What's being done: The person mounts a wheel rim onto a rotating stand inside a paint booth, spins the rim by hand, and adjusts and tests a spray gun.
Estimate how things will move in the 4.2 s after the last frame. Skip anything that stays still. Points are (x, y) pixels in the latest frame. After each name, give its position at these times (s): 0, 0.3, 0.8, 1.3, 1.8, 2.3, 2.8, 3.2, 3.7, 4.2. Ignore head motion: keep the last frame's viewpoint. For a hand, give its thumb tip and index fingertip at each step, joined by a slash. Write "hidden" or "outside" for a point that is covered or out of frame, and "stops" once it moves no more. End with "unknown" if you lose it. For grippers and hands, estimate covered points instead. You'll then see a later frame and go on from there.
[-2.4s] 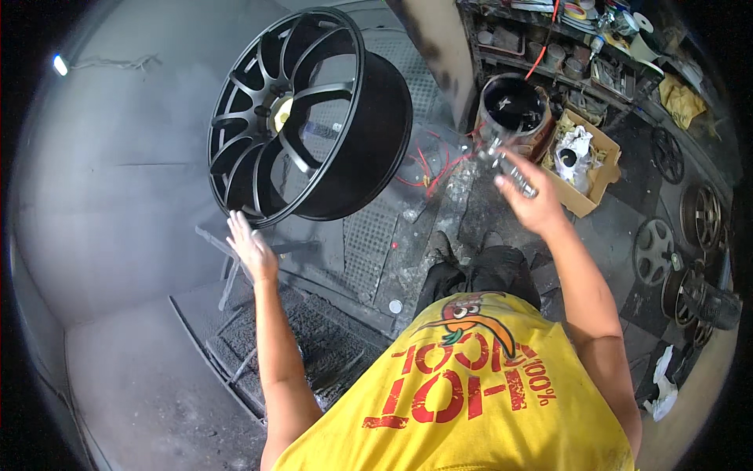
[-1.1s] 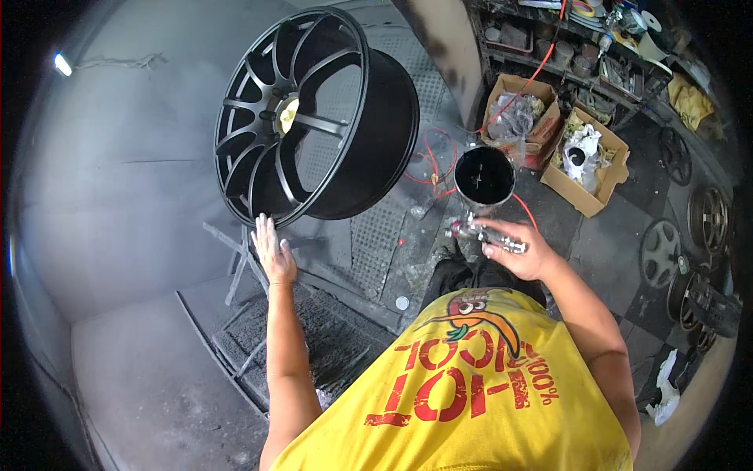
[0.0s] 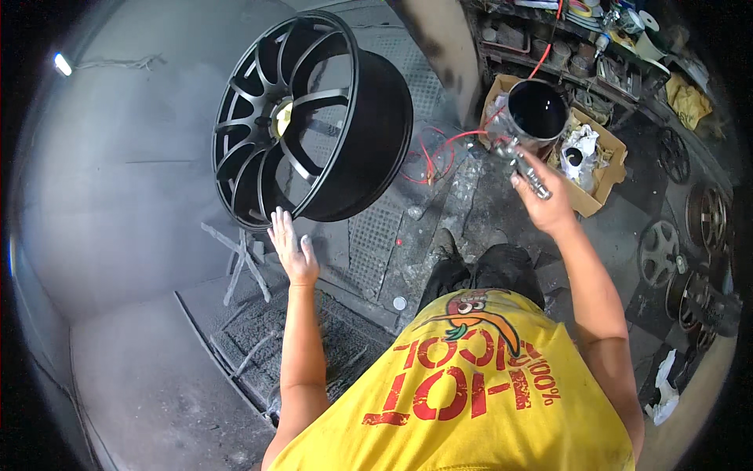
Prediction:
black alloy wheel rim: (312, 118) (310, 118) (310, 119) (304, 116) (324, 111) (336, 150) (335, 184) stops
metal spray gun with paint cup: (521, 144) (474, 216) (512, 149) (506, 150) (494, 116) (458, 122) (417, 155) (382, 205) (367, 214) (359, 210)
left hand: (306, 235)/(287, 212) (282, 240)/(264, 221) (271, 234)/(258, 215) (310, 221)/(285, 198) (391, 238)/(383, 213) (312, 178)/(290, 158) (389, 221)/(379, 207) (390, 201)/(365, 193) (369, 203)/(351, 201) (348, 201)/(336, 197)
right hand: (516, 179)/(516, 152) (482, 254)/(471, 226) (506, 189)/(505, 162) (500, 189)/(498, 166) (481, 141)/(484, 124) (451, 147)/(452, 129) (423, 175)/(419, 162) (398, 220)/(391, 212) (379, 228)/(370, 218) (374, 223)/(365, 212)

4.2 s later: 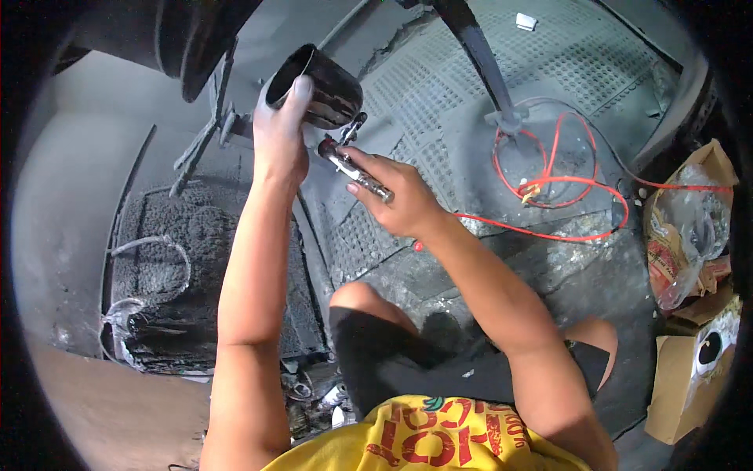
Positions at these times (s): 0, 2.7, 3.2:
black alloy wheel rim: (165, 33) (139, 17) (140, 10)
metal spray gun with paint cup: (335, 130) (425, 74) (436, 72)
right hand: (355, 186)/(348, 146) (436, 122)/(435, 80) (436, 123)/(436, 83)

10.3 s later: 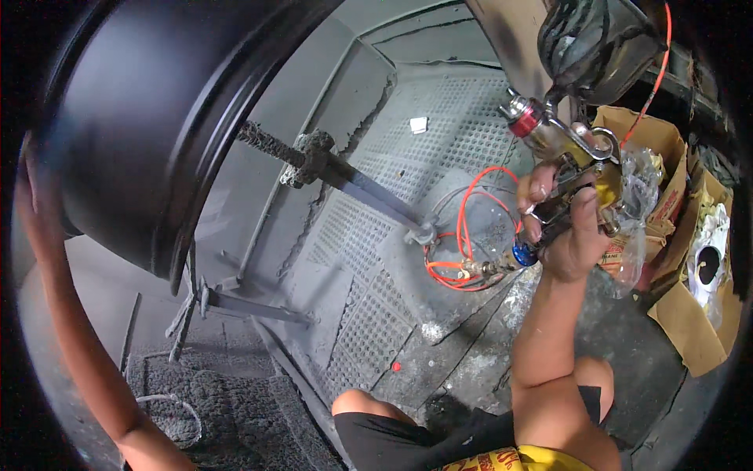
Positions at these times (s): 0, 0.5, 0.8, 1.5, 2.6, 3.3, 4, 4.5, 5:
black alloy wheel rim: (159, 124) (150, 118) (147, 123) (148, 137) (149, 131) (152, 128) (150, 127) (150, 130) (147, 123)
metal spray gun with paint cup: (571, 124) (586, 121) (588, 120) (581, 133) (579, 131) (577, 131) (578, 132) (566, 134) (564, 138)
right hand: (600, 195)/(569, 136) (604, 167)/(568, 147) (596, 163)/(571, 144) (589, 165)/(564, 149) (584, 157)/(554, 151) (582, 154)/(554, 148) (579, 152)/(555, 147) (565, 153)/(544, 148) (585, 186)/(569, 128)

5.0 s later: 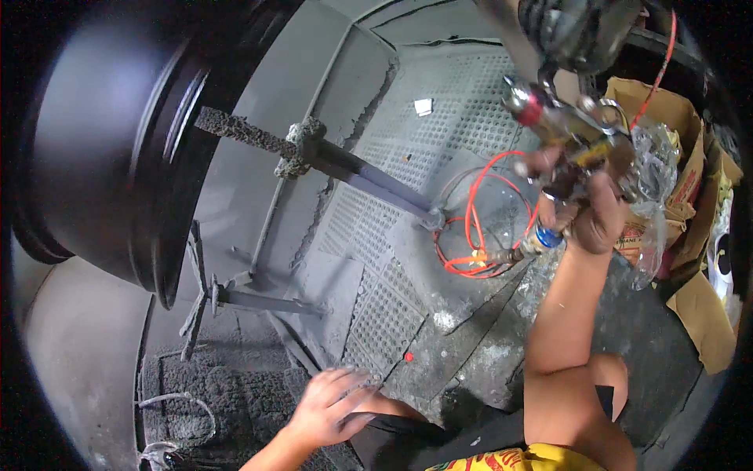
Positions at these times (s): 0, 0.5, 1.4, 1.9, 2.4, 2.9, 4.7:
black alloy wheel rim: (129, 135) (129, 120) (128, 118) (158, 115) (132, 134) (121, 158) (109, 193)
metal spray gun with paint cup: (571, 106) (601, 89) (616, 91) (616, 87) (576, 90) (469, 117) (330, 236)
right hand: (598, 163)/(575, 95) (618, 140)/(600, 84) (635, 153)/(606, 94) (616, 129)/(599, 91) (569, 126)/(557, 108) (460, 169)/(458, 122) (349, 279)/(337, 248)

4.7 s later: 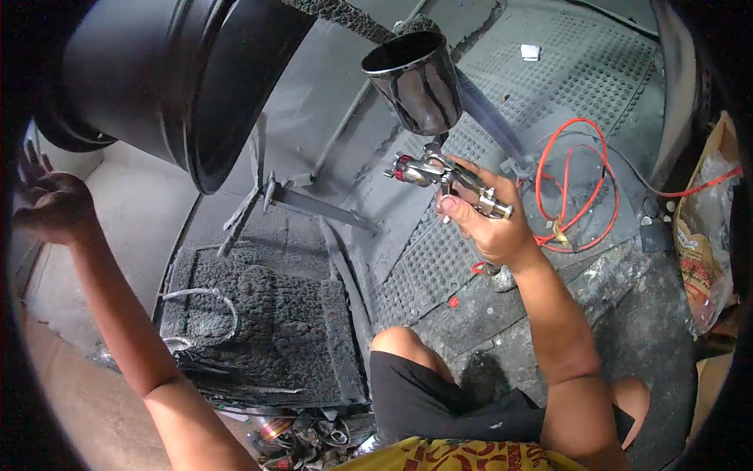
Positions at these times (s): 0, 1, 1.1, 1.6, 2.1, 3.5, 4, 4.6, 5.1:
black alloy wheel rim: (165, 77) (156, 72) (158, 73) (165, 75) (170, 77) outside stops
metal spray gun with paint cup: (433, 147) (416, 165) (420, 162) (402, 181) (412, 175) hidden (96, 351) (122, 365) (134, 432)
right hand: (444, 203)/(437, 163) (443, 222)/(429, 178) (443, 225)/(430, 179) (431, 244)/(416, 194) (432, 233)/(421, 189) unknown

